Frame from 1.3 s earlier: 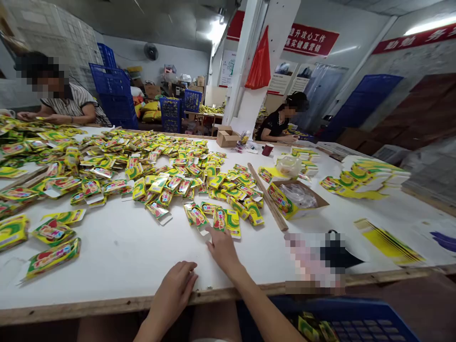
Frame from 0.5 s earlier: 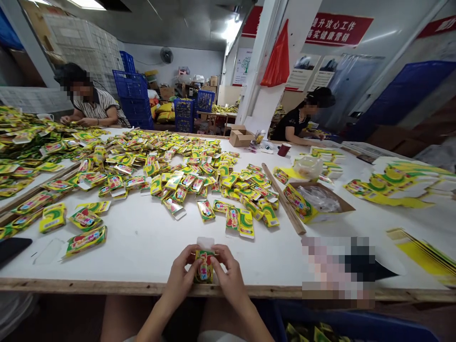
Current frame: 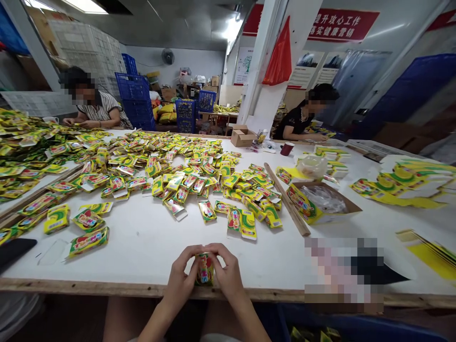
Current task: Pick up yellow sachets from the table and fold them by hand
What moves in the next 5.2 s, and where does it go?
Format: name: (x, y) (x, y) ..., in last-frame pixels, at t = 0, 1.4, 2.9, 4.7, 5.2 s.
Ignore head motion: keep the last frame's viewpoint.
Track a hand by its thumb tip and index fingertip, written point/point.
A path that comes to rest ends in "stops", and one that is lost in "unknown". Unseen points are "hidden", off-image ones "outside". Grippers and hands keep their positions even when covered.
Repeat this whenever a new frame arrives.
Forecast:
yellow-green sachet: (175, 208) (178, 209) (203, 268) hidden hidden
yellow-green sachet: (88, 220) (88, 220) (88, 220) (112, 223) (148, 239)
yellow-green sachet: (89, 241) (89, 241) (89, 241) (89, 241) (143, 272)
left hand: (199, 259)/(204, 251) (178, 217)/(184, 216) (199, 255)/(203, 252) (121, 221)/(116, 210) (153, 238)/(147, 229)

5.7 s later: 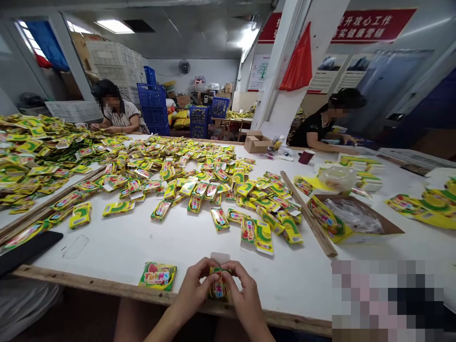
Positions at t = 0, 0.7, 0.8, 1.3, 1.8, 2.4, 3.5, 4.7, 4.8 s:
yellow-green sachet: (157, 276) (157, 276) (157, 276) (157, 276) (171, 277) (197, 270) (209, 277) hidden hidden
yellow-green sachet: (219, 219) (219, 219) (219, 219) (219, 219) (219, 219) (219, 219) (219, 219) (219, 237) (219, 260)
left hand: (219, 272)/(220, 272) (218, 268)/(220, 263) (218, 262)/(220, 261) (212, 273)/(219, 264) (167, 280)/(176, 266) (191, 272)/(182, 254) (209, 261)/(211, 257) (217, 241)/(213, 226) (215, 254)/(215, 241)
right hand: (225, 269)/(221, 266) (226, 267)/(223, 264) (225, 263)/(223, 262) (228, 274)/(224, 270) (262, 295)/(260, 290) (206, 275)/(207, 264) (216, 262)/(214, 260) (245, 296)/(241, 295) (241, 281)/(238, 276)

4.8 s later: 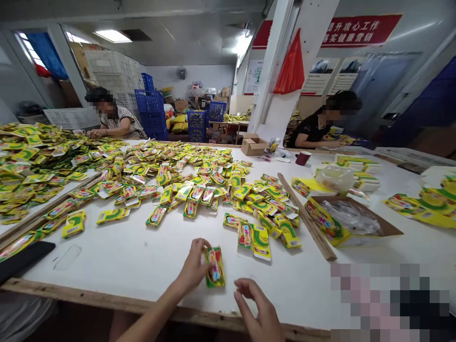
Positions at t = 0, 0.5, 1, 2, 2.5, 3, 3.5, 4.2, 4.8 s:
yellow-green sachet: (214, 267) (215, 289) (215, 293) (216, 290) hidden hidden hidden hidden hidden
yellow-green sachet: (261, 241) (261, 241) (261, 241) (261, 241) (261, 241) (261, 241) (224, 284) (200, 285) (203, 292)
yellow-green sachet: (244, 235) (244, 235) (244, 235) (244, 235) (244, 235) (244, 235) (214, 250) (202, 245) (202, 245)
yellow-green sachet: hidden hidden hidden hidden hidden hidden (248, 272) (241, 288) (241, 288)
bunch of yellow-green sachets: (273, 216) (273, 216) (273, 216) (273, 216) (273, 216) (267, 221) (250, 246) (247, 255) (247, 255)
left hand: (211, 261)/(211, 248) (215, 276)/(215, 273) (214, 278)/(217, 277) (213, 280)/(218, 273) (202, 291)/(206, 283) (203, 287)/(204, 274) (207, 287)/(204, 269) (206, 281)/(200, 255) (200, 274)/(197, 264)
right hand: (236, 289)/(234, 284) (223, 277)/(222, 268) (221, 279)/(217, 270) (228, 282)/(223, 280) (320, 237)/(317, 227) (264, 201)/(269, 195) (238, 227)/(240, 221) (209, 295)/(203, 274) (214, 282)/(212, 267)

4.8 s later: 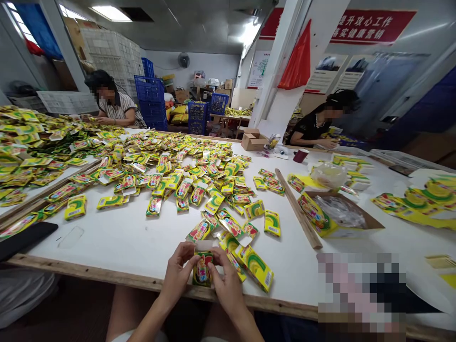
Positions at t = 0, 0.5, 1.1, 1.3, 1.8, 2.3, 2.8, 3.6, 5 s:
yellow-green sachet: (236, 265) (236, 265) (236, 265) (236, 265) (236, 265) (225, 270) (213, 256) (212, 264) outside
left hand: (199, 255)/(196, 247) (201, 254)/(200, 249) (203, 255)/(204, 254) (203, 250)/(204, 249) (200, 252)/(203, 245) (217, 259)/(208, 246) (210, 255)/(204, 240) (206, 259)/(210, 248) (200, 244)/(193, 226)
right hand: (211, 263)/(209, 250) (212, 251)/(211, 250) (210, 257)/(208, 253) (211, 250)/(209, 250) (218, 260)/(215, 258) (273, 294)/(268, 291) (218, 261)/(224, 246) (221, 253)/(219, 249) (352, 320)/(352, 317)

